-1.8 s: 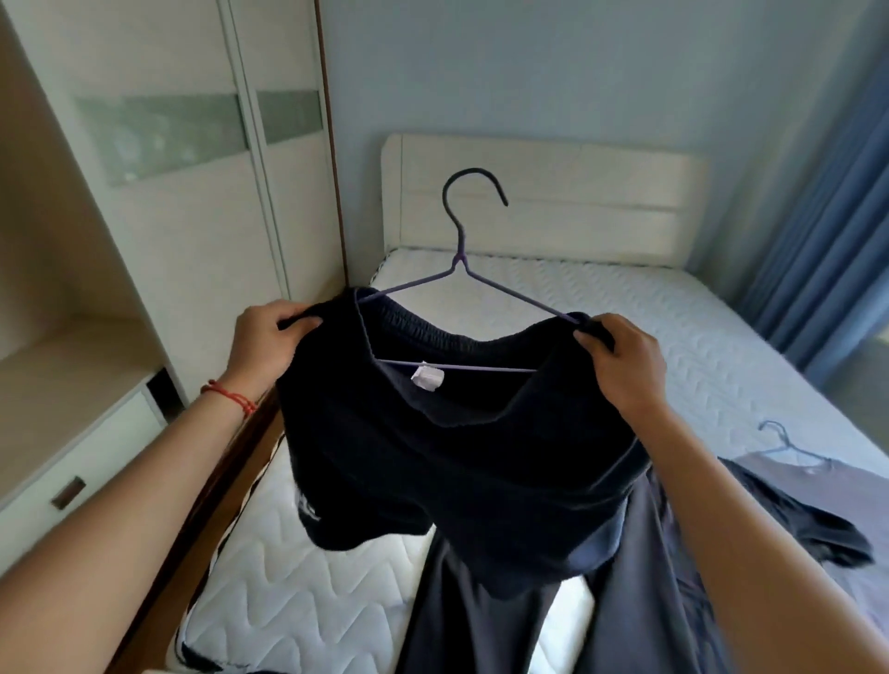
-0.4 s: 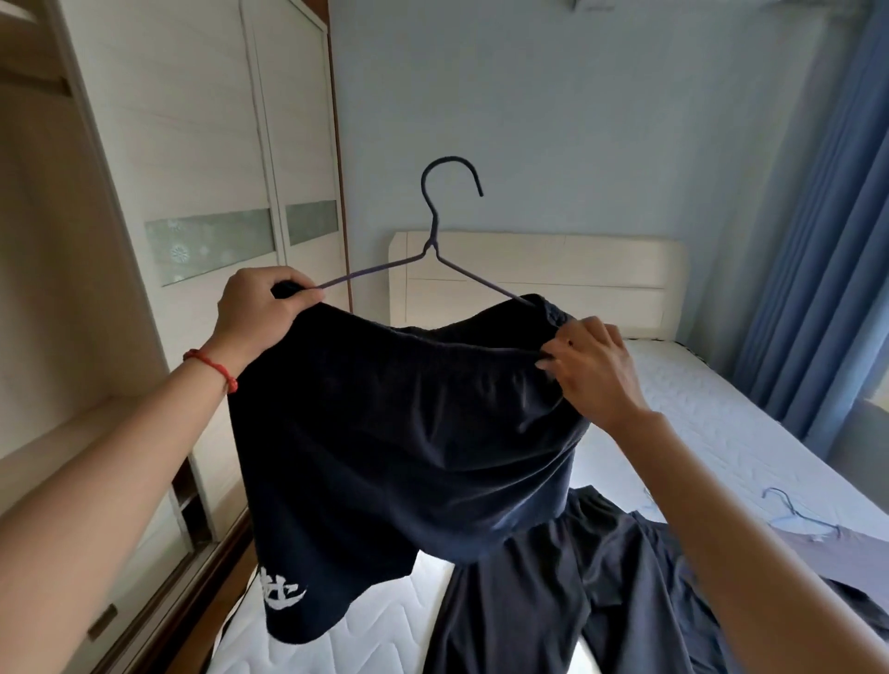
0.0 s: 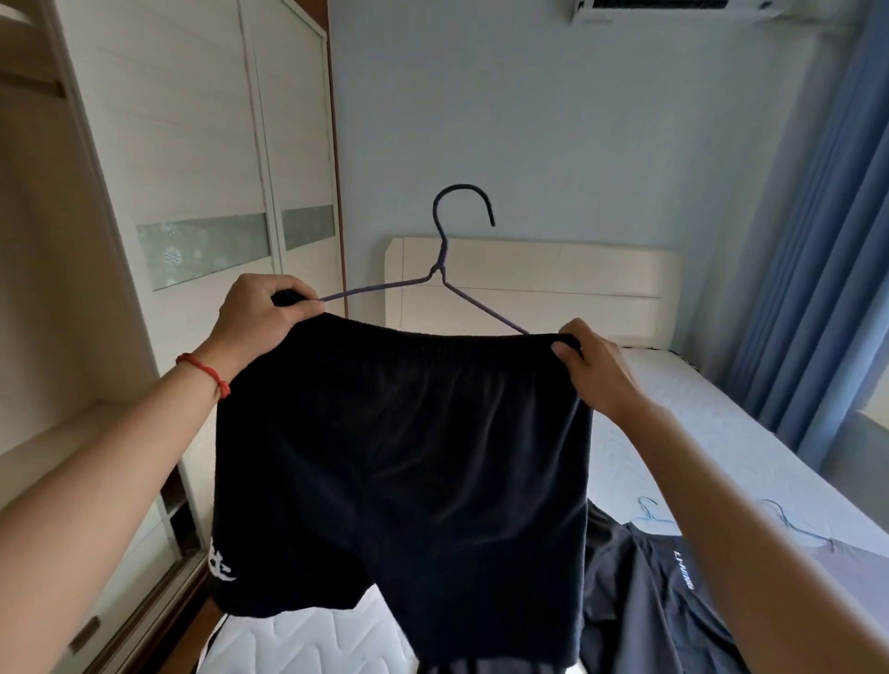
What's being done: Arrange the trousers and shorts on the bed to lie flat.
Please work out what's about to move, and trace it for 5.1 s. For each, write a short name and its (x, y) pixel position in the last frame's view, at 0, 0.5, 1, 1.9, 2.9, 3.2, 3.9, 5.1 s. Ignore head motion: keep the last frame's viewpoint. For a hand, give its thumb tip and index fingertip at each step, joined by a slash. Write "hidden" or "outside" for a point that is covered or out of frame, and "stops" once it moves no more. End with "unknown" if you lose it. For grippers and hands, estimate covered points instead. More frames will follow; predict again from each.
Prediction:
navy shorts on purple hanger: (403, 466) (437, 476) (418, 474) (450, 466) (430, 455) (427, 416) (409, 469) (371, 571)
left hand: (325, 305)/(324, 301) (318, 335)/(318, 327) (273, 336)/(281, 335) (266, 320)/(290, 334) (182, 267)/(206, 274) (268, 285)/(280, 280) (293, 269)/(282, 288) (302, 471)/(304, 468)
right hand: (556, 341)/(559, 344) (576, 342)/(571, 333) (558, 354)/(559, 345) (580, 327)/(573, 321) (592, 315)/(585, 307) (586, 299)/(576, 295) (567, 323)/(552, 297) (460, 491)/(462, 488)

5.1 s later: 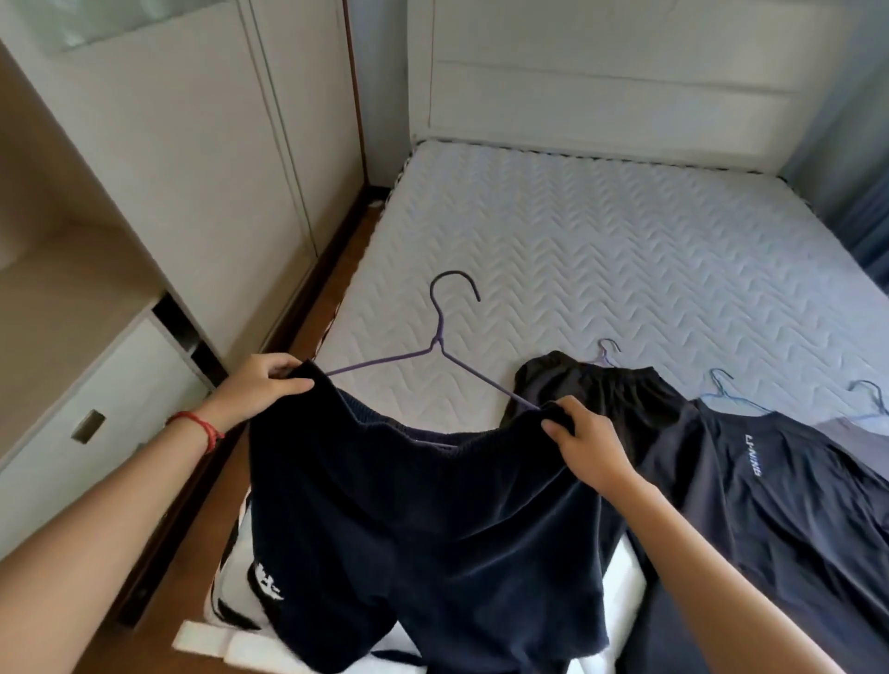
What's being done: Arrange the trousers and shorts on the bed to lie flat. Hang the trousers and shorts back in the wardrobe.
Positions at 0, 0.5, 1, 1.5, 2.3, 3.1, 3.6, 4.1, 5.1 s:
navy shorts on purple hanger: (424, 535) (421, 443) (429, 472) (423, 484) (430, 469) (446, 447) (453, 430) (455, 423) (352, 381)
black trousers on purple hanger: (646, 466) (646, 466) (646, 466) (646, 466) (646, 466) (646, 466) (600, 475) (600, 462) (606, 362)
left hand: (315, 381)/(318, 378) (366, 336)/(362, 324) (312, 481)/(300, 465) (269, 495)/(261, 502) (413, 415)/(412, 403) (448, 359)/(442, 361) (464, 347)/(458, 351) (468, 342)/(466, 349) (292, 233)/(294, 248)
right hand: (544, 421)/(545, 413) (516, 359)/(524, 350) (452, 503)/(461, 490) (440, 517)/(446, 496) (522, 455)/(531, 445) (568, 382)/(573, 379) (577, 360)/(589, 367) (577, 353)/(576, 358) (615, 172)/(603, 202)

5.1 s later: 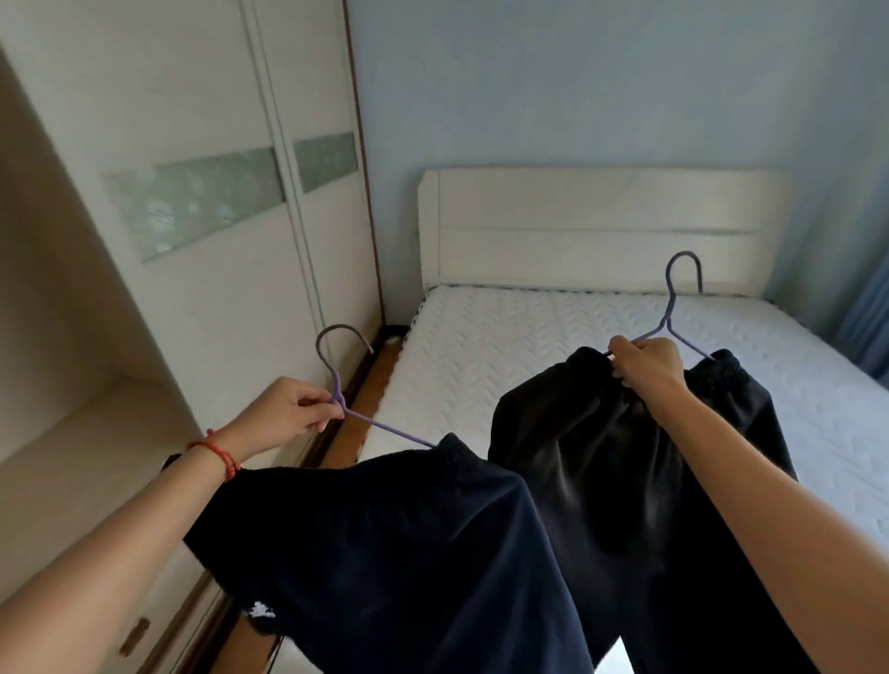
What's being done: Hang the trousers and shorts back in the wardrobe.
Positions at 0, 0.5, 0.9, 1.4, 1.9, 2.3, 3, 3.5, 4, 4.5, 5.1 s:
navy shorts on purple hanger: (396, 563) outside hidden hidden hidden outside outside outside outside outside outside
black trousers on purple hanger: (639, 514) (608, 504) outside hidden hidden outside outside outside outside outside outside
left hand: (338, 410)/(339, 423) (49, 512)/(54, 533) outside unknown
right hand: (612, 342)/(606, 366) (513, 258)/(511, 287) (254, 269)/(263, 308) outside outside outside outside outside outside outside outside

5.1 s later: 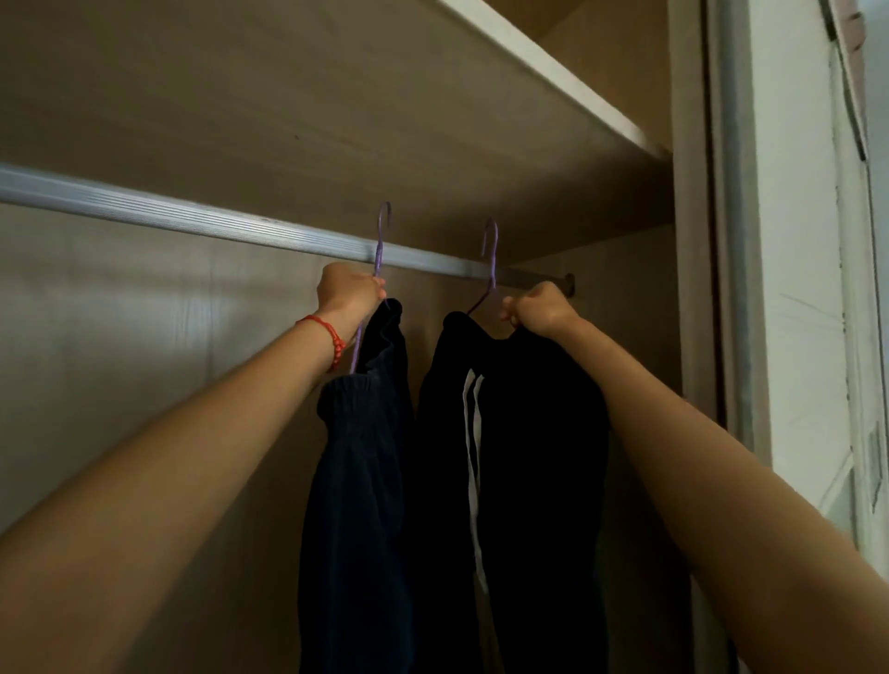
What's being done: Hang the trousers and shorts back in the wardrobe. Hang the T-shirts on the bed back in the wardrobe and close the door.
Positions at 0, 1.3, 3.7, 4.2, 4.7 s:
navy shorts on purple hanger: (361, 507) (404, 513) hidden hidden hidden
left hand: (378, 285)/(386, 288) (386, 314)/(395, 320) unknown
right hand: (507, 299)/(507, 316) (522, 339)/(531, 346) unknown

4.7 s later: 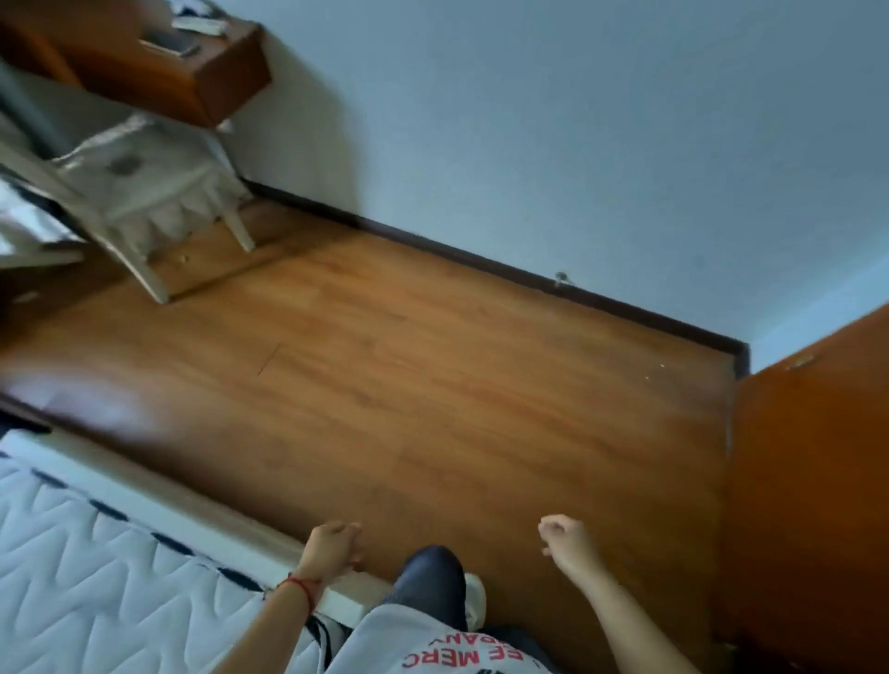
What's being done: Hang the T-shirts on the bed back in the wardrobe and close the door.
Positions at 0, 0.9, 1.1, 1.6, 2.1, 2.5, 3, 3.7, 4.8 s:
left hand: (358, 529)/(361, 539) (171, 344)/(179, 341) (116, 336)/(123, 334) outside outside outside outside outside outside
right hand: (542, 522)/(538, 523) (334, 281)/(333, 287) (272, 259)/(274, 267) (59, 223)/(56, 228) outside outside outside outside outside

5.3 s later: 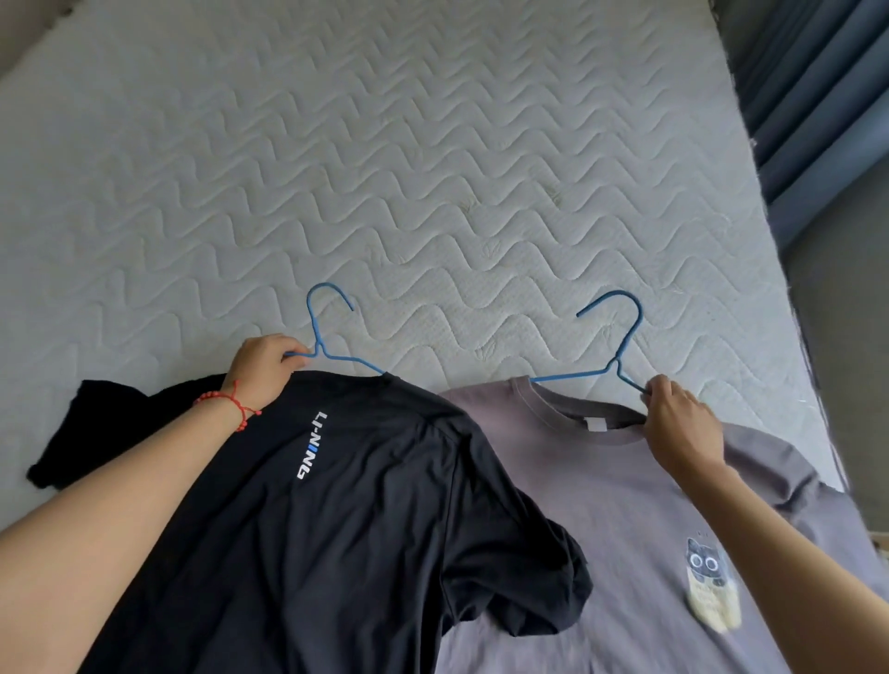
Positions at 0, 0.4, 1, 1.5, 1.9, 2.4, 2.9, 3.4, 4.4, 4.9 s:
black T-shirt on blue hanger: (299, 542) (281, 573) outside outside hidden hidden hidden hidden outside outside
gray-purple T-shirt on blue hanger: (632, 549) (666, 592) outside hidden hidden hidden hidden hidden hidden hidden
left hand: (303, 357)/(305, 352) (191, 372)/(198, 374) unknown
right hand: (650, 392)/(656, 395) (695, 409)/(697, 408) unknown

